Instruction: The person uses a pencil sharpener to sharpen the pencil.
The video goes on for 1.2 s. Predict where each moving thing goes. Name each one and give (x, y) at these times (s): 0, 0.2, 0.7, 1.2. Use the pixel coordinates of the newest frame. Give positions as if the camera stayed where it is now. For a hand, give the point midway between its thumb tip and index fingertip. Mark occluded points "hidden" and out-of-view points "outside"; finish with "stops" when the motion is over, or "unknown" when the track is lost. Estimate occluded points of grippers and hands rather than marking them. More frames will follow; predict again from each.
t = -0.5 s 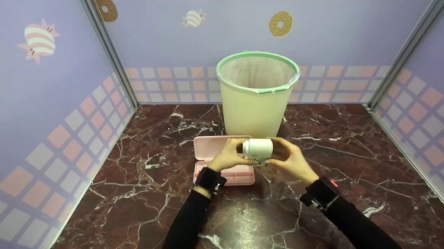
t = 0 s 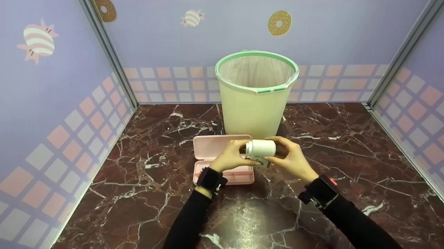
white hand-crank pencil sharpener: (262, 151) (265, 151) (280, 158) (282, 162)
left hand: (257, 153) (256, 145) (215, 131) (196, 134)
right hand: (262, 146) (266, 147) (281, 152) (284, 156)

